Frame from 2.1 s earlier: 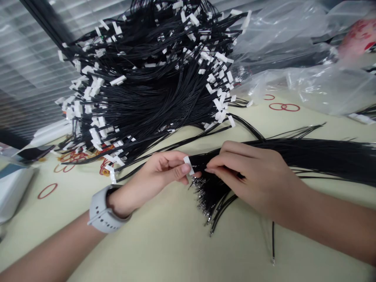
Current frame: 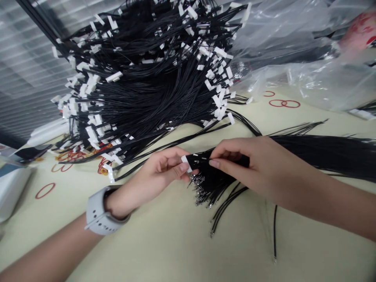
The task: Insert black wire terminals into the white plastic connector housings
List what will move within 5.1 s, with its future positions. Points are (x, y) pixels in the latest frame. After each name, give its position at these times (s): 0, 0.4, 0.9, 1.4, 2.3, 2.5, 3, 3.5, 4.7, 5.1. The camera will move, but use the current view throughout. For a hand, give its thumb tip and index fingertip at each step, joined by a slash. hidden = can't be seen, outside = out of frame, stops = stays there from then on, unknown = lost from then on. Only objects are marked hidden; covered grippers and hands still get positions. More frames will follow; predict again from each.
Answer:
black wire harness with wide white connector: (193, 162) (193, 161) (194, 163) (197, 166) (198, 170) stops
single black wire with metal terminal: (208, 161) (208, 163) (209, 166) (212, 172) (210, 173) (208, 173) (207, 169) (206, 168) (204, 174) (204, 176)
left hand: (192, 164)/(196, 164) (192, 163)/(197, 162) (192, 165)/(199, 165) (194, 168)/(203, 169) (196, 174)/(205, 177) (196, 174)/(204, 175) (195, 172)/(207, 174) (195, 171)/(207, 172) (196, 171)/(207, 171) (197, 173)/(203, 174)
right hand: (215, 161)/(215, 170) (216, 162)/(217, 173) (219, 167)/(219, 178) (223, 174)/(225, 186) (221, 173)/(216, 184) (219, 174)/(217, 185) (219, 172)/(213, 182) (215, 169)/(215, 178) (211, 170)/(207, 180) (208, 173)/(205, 171)

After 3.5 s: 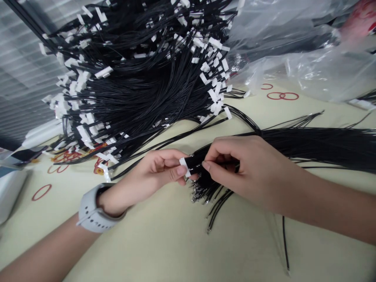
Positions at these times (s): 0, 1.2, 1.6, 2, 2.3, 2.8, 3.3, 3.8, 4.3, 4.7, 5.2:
single black wire with metal terminal: (201, 164) (199, 171) (199, 173) (200, 174) (200, 175) (199, 175) (197, 178) (196, 169) (196, 171) (194, 168) hidden
left hand: (190, 168)/(201, 169) (191, 168)/(202, 168) (192, 170)/(197, 171) (192, 172)/(197, 173) (192, 171)/(197, 172) (192, 171)/(197, 172) (192, 173)/(196, 176) (192, 166)/(196, 170) (191, 171)/(198, 169) (192, 170)/(195, 169) (193, 168)/(198, 173)
right hand: (210, 165)/(210, 174) (206, 167)/(202, 176) (203, 170)/(200, 168) (205, 171)/(204, 168) (206, 172)/(208, 173) (205, 171)/(209, 179) (201, 173)/(205, 185) (208, 162)/(199, 169) (208, 164)/(201, 173) (206, 164)/(200, 171) (214, 166)/(195, 163)

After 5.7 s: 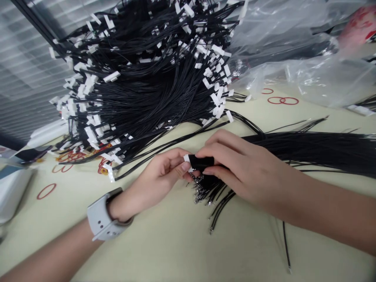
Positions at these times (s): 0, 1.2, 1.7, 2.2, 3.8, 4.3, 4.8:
black wire harness with wide white connector: (196, 162) (195, 163) (195, 166) (195, 168) hidden outside outside
left hand: (194, 163)/(198, 166) (193, 164)/(196, 169) (196, 169)/(201, 171) (198, 170)/(198, 174) (258, 165)/(253, 137) (255, 164)/(253, 137) (250, 166)/(249, 139)
right hand: (215, 167)/(198, 164) (219, 171)/(207, 177) (218, 168)/(208, 175) (212, 170)/(204, 179) unknown

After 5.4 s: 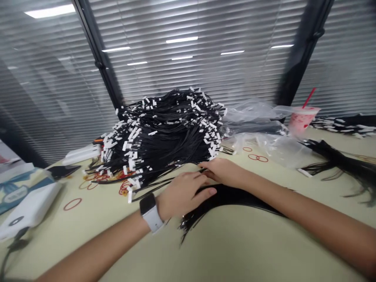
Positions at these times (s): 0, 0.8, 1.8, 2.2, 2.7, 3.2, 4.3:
thin black wire harness with white connectors: (164, 184) (201, 175) (228, 170) (230, 174) (232, 175) stops
left hand: (214, 191)/(211, 187) (173, 183)/(179, 180) (185, 184)/(185, 181) (189, 188)/(188, 185) (191, 189)/(189, 185) (191, 189)/(189, 184) (193, 191)/(191, 187)
right hand: (204, 173)/(202, 170) (224, 168)/(224, 171) (202, 185)/(200, 188) (202, 185)/(202, 191) (202, 187)/(203, 193) (204, 187)/(204, 193) (202, 189)/(203, 195)

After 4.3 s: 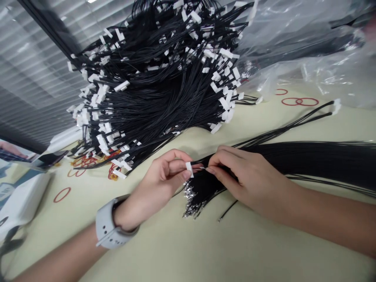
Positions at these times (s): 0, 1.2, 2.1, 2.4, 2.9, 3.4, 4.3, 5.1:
thin black wire harness with white connectors: (260, 137) (262, 136) (259, 136) (255, 133) (268, 133) (257, 134) (254, 132) (250, 135)
single black wire with metal terminal: (205, 168) (203, 169) (202, 174) (202, 177) (201, 168) hidden hidden hidden
single black wire with metal terminal: hidden hidden hidden hidden hidden hidden (210, 187) (207, 172)
left hand: (197, 172)/(193, 166) (200, 173)/(198, 168) (202, 177)/(199, 172) (202, 182)/(201, 177) (201, 173)/(201, 167) (192, 165)/(192, 158) (194, 169)/(193, 162) (196, 169)/(194, 166)
right hand: (212, 166)/(214, 174) (211, 168)/(210, 175) (207, 174)/(207, 176) (209, 176)/(213, 174) (208, 165)/(210, 168) (221, 203)/(225, 214) (215, 182)/(219, 192) (214, 170)/(216, 178)

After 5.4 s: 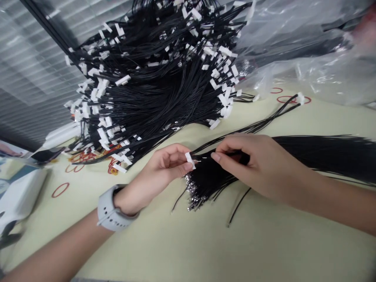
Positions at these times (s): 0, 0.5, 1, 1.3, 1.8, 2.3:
single black wire with metal terminal: (210, 156) (209, 161) (210, 161) (209, 163) stops
right hand: (217, 154)/(222, 165) (216, 158)/(223, 168) (217, 159)/(226, 171) (218, 160)/(227, 173) (216, 160)/(225, 172) (217, 164)/(225, 175)

